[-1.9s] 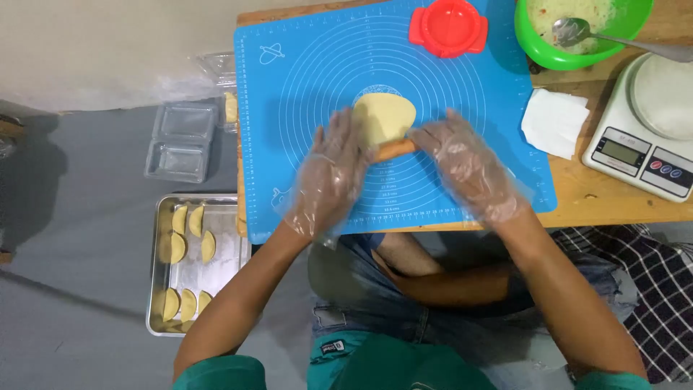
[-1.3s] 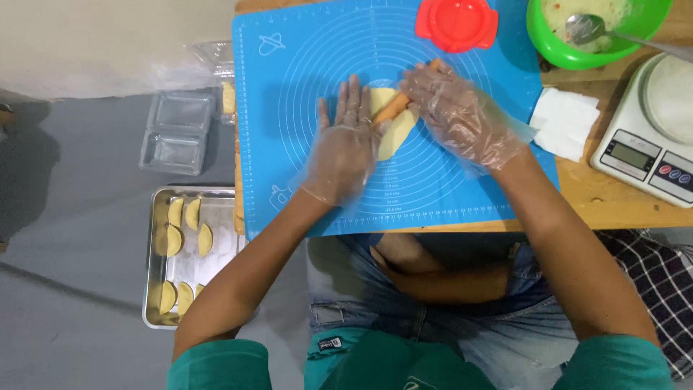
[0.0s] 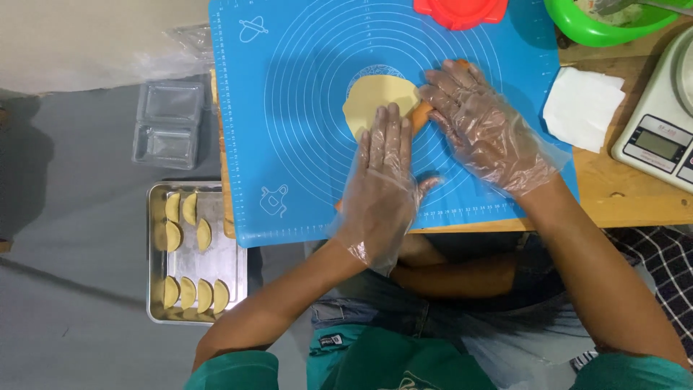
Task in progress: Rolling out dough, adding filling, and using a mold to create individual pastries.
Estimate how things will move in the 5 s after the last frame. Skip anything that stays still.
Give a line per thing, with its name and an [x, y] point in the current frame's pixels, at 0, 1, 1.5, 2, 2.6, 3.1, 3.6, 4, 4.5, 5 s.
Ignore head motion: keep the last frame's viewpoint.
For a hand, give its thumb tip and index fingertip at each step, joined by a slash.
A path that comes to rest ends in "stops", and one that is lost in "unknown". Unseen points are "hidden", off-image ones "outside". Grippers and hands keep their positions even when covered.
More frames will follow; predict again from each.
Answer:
wooden rolling pin: [403, 134] [380, 155] [372, 146] [376, 170] [364, 155] [369, 112] [358, 95] [361, 83] [372, 65] [369, 70]
pale yellow dough sheet: [381, 109] [381, 109] [381, 109] [381, 109] [381, 109] [381, 109] [381, 109] [381, 109] [381, 109] [378, 137]
left hand: [438, 175]/[401, 119] [373, 141]/[342, 102] [373, 90]/[346, 47] [372, 136]/[350, 91] [345, 117]/[316, 85] [362, 72]/[338, 33] [357, 30]/outside outside/[329, 2] [380, 95]/[378, 80] [385, 117]/[381, 99]
right hand: [434, 113]/[421, 92] [435, 149]/[429, 137] [421, 145]/[410, 128] [423, 173]/[414, 156] [414, 154]/[398, 138] [391, 83]/[407, 38] [388, 54]/[391, 14] [381, 37]/[397, 32] [410, 63]/[420, 73] [399, 118]/[405, 112]

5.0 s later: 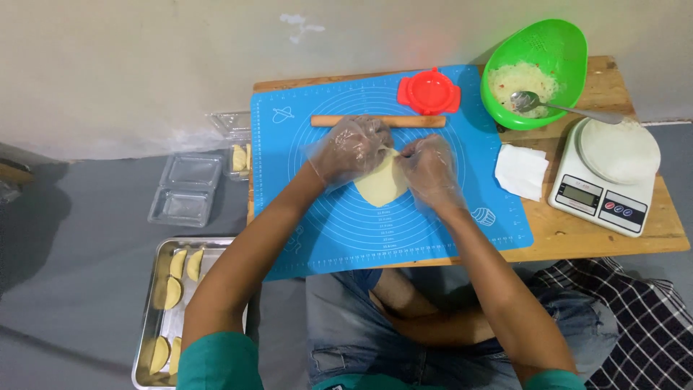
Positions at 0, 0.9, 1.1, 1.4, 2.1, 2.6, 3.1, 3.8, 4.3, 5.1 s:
wooden rolling pin: [378, 121] [378, 121] [378, 121] [378, 121] [378, 121] [378, 121] [378, 121] [379, 133] [380, 156] [378, 170]
pale yellow dough sheet: [381, 177] [380, 180] [376, 180] [370, 180] [383, 169] [382, 162] [379, 158] stops
left hand: [389, 157]/[385, 146] [384, 169]/[386, 145] [375, 162]/[374, 159] [375, 164]/[375, 164] [373, 159]/[371, 152] [365, 140]/[365, 135] [361, 174]/[368, 145] [360, 103]/[364, 92] [394, 110]/[383, 91] [382, 136]/[374, 105]
right hand: [398, 159]/[403, 156] [397, 165]/[393, 161] [388, 162]/[383, 156] [389, 175]/[392, 155] [399, 158]/[398, 151] [400, 148]/[402, 145] [391, 167]/[400, 139] [397, 142]/[402, 152] [404, 165]/[394, 148] [398, 185]/[392, 166]

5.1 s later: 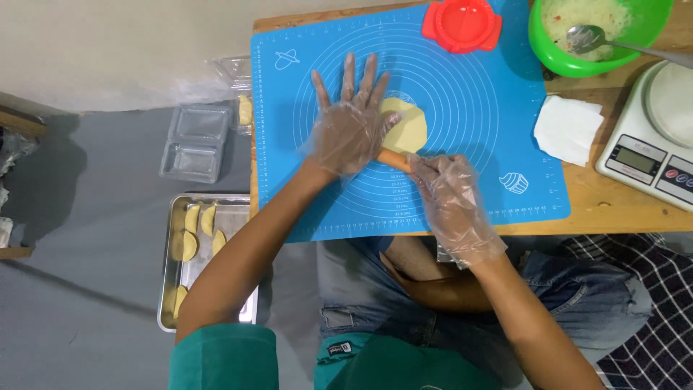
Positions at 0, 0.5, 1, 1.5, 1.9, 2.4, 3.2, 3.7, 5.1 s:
wooden rolling pin: [390, 158] [387, 151] [391, 144] [400, 149] [408, 151] [395, 140] [409, 141] [408, 136] [440, 127]
left hand: [395, 113]/[384, 72] [387, 108]/[365, 76] [386, 121]/[365, 83] [382, 141]/[375, 104] [389, 157]/[379, 119] [384, 176]/[376, 156] [407, 111]/[407, 80] [442, 102]/[441, 63] [401, 26]/[401, 5]
right hand: [414, 178]/[406, 158] [426, 158]/[408, 144] [426, 146]/[415, 132] [440, 154]/[422, 126] [440, 155]/[428, 134] [420, 108]/[403, 114] [389, 189]/[398, 160] [403, 198]/[401, 157] [452, 178]/[455, 140]

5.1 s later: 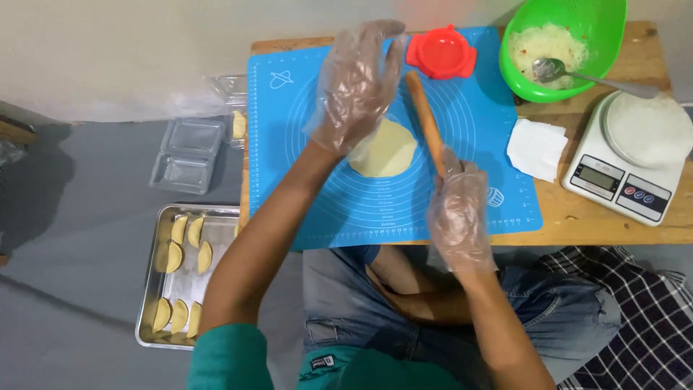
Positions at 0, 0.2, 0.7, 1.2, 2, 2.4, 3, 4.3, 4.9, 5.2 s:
wooden rolling pin: [431, 135] [383, 154] [387, 139] [401, 122] [374, 146] [383, 143] [354, 116] [375, 144] [365, 146] [359, 148]
left hand: [399, 45]/[400, 28] [390, 109]/[386, 70] [393, 94]/[384, 68] [412, 51]/[392, 40] [356, 92]/[348, 76] [366, 134]/[331, 115] [336, 82]/[312, 59] [409, 68]/[390, 66] [420, 80]/[404, 43] [410, 85]/[395, 50]
right hand: [440, 182]/[444, 147] [422, 178]/[402, 152] [407, 129]/[414, 124] [423, 85]/[443, 85] [397, 148]/[392, 135] [368, 117]/[375, 105] [338, 57]/[350, 51] [379, 165]/[381, 148] [361, 159]/[363, 158] [356, 169]/[352, 166]

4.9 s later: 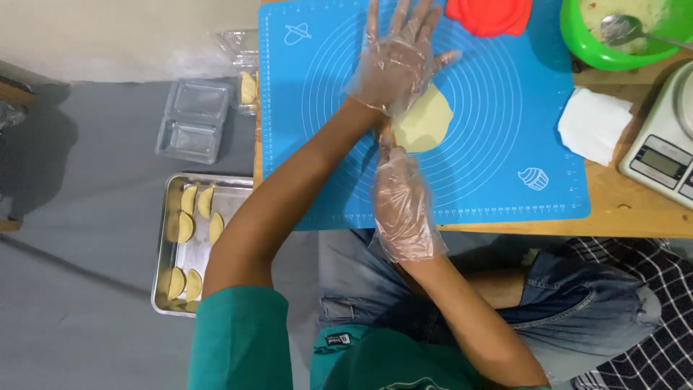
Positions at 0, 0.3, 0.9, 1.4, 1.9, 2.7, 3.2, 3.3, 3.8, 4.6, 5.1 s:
wooden rolling pin: [386, 134] [379, 137] [350, 133] [397, 122] [397, 125] [401, 147] [393, 158] [392, 164] [403, 127] [399, 139] [405, 161]
left hand: [455, 52]/[438, 3] [444, 58]/[427, 12] [371, 63]/[358, 28] [413, 24]/[402, 15] [421, 30]/[402, 21] [418, 88]/[403, 45] [397, 109]/[386, 68] [389, 119]/[376, 77] [404, 75]/[378, 43] [405, 113]/[389, 73] [408, 159]/[400, 116]
right hand: [382, 153]/[384, 150] [376, 165]/[371, 161] [352, 171]/[360, 140] [420, 146]/[419, 122] [422, 148]/[414, 119] [427, 168]/[422, 144] [413, 180]/[416, 151] [411, 183]/[416, 156] [438, 128]/[426, 111] [440, 141]/[431, 121] [438, 165]/[434, 157]

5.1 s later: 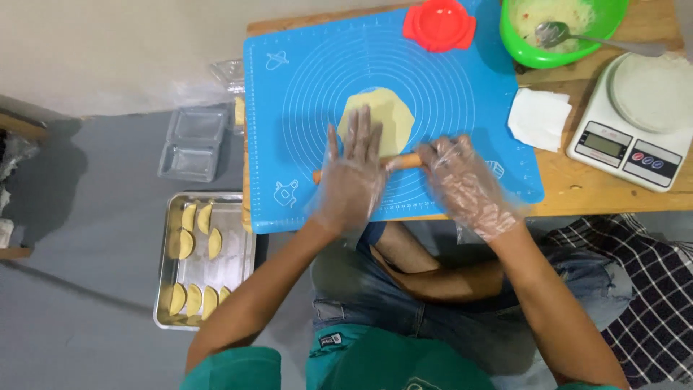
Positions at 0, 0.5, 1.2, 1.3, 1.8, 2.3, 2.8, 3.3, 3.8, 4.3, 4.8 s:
wooden rolling pin: [388, 165] [380, 140] [389, 145] [390, 142] [392, 145] [410, 176] [372, 152] [382, 134] [396, 108] [401, 104] [427, 103]
left hand: [389, 163]/[380, 125] [376, 174]/[365, 136] [405, 196]/[374, 153] [409, 198]/[376, 155] [420, 209]/[388, 166] [417, 233]/[414, 197] [348, 157]/[339, 144] [402, 84]/[386, 51] [412, 32]/[398, 26] [372, 13]/[368, 12] [302, 44]/[309, 35]
right hand: [418, 167]/[414, 161] [409, 120]/[392, 109] [340, 102]/[337, 76] [343, 103]/[335, 76] [354, 115]/[342, 90] [423, 137]/[409, 111] [424, 164]/[417, 163] [401, 150]/[393, 124] [387, 119]/[393, 112] [411, 86]/[438, 91] [440, 122]/[446, 114]

